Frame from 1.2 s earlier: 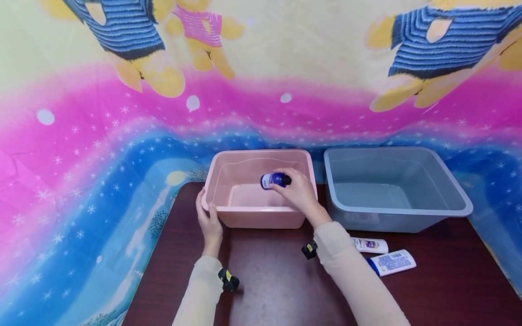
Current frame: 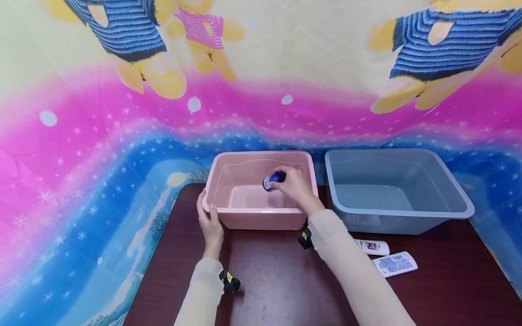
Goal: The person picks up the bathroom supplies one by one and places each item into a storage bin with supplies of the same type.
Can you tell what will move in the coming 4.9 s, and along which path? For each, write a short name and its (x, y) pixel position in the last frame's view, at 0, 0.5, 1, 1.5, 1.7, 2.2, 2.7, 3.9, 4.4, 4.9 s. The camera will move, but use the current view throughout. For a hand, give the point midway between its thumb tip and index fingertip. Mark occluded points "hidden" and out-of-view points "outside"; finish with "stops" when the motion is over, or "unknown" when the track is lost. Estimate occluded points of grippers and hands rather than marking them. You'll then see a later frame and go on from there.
small dark blue bottle with white label: (274, 181) (275, 182) (279, 184) (285, 205) stops
left hand: (211, 198) (211, 198) (211, 198) (211, 198) (212, 198) (211, 197) (210, 200) (211, 218) (226, 220) (249, 227)
right hand: (274, 178) (275, 178) (277, 177) (281, 170) (282, 170) (286, 170) (291, 171) (326, 191) (344, 200) (368, 213)

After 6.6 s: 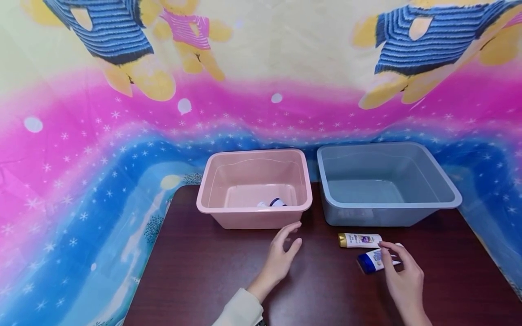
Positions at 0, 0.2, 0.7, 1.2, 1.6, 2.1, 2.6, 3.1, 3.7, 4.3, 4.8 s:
left hand: (304, 232) (308, 229) (318, 223) (328, 215) (333, 208) (334, 199) (334, 194) (336, 193) stops
right hand: (387, 248) (391, 251) (397, 255) (398, 261) (397, 262) (399, 263) (399, 260) (399, 259) (400, 259) (395, 254) (393, 252)

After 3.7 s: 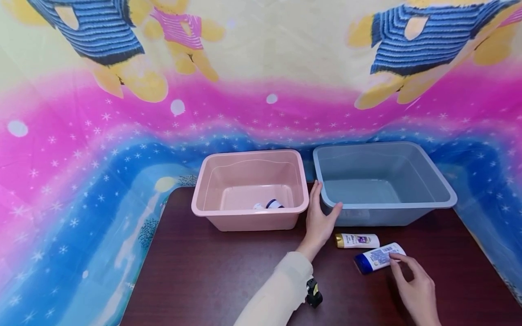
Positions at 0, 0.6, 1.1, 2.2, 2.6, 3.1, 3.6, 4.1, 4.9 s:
white bottle with blue cap: (380, 257) (380, 257) (380, 257) (380, 258) (378, 259) (377, 259) (379, 256) (384, 254) (394, 248)
right hand: (396, 259) (392, 254) (390, 252) (382, 259) (377, 262) (378, 260) (379, 258) (385, 256) (394, 251)

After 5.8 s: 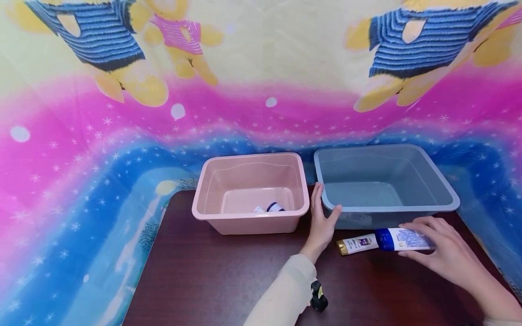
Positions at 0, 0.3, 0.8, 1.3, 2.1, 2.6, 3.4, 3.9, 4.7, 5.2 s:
white bottle with blue cap: (404, 239) (405, 233) (405, 223) (405, 211) (402, 196) (399, 189) (393, 186) (389, 188) (360, 204) (360, 204)
right hand: (406, 243) (407, 237) (407, 226) (406, 215) (404, 200) (401, 192) (393, 188) (391, 189) (388, 185) (390, 185)

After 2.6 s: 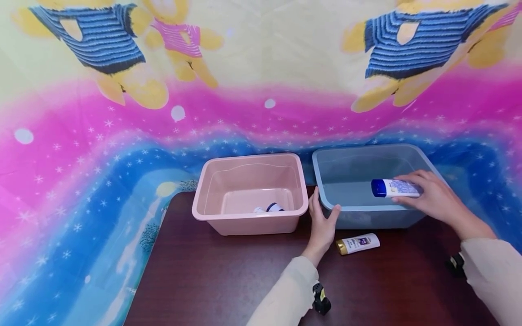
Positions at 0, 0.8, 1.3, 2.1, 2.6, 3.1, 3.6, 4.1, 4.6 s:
white bottle with blue cap: (396, 188) (390, 185) (387, 187) (358, 203) stops
right hand: (399, 191) (391, 187) (389, 189) (386, 184) (387, 184) (392, 191) (395, 201) (395, 212) (390, 225)

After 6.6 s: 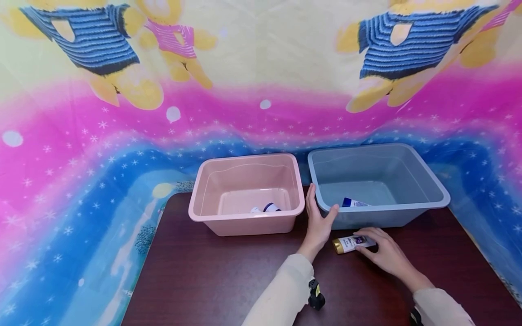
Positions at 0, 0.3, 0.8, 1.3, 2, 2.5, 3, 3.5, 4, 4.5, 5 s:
white bottle with gold cap: (355, 243) (354, 242) (354, 243) (354, 244) (354, 243) (355, 242) (361, 245) (367, 246) (376, 244) (387, 242) (399, 240)
right hand: (359, 242) (358, 242) (354, 244) (353, 246) (354, 245) (355, 244) (361, 246) (369, 248) (378, 247) (390, 245) (402, 244)

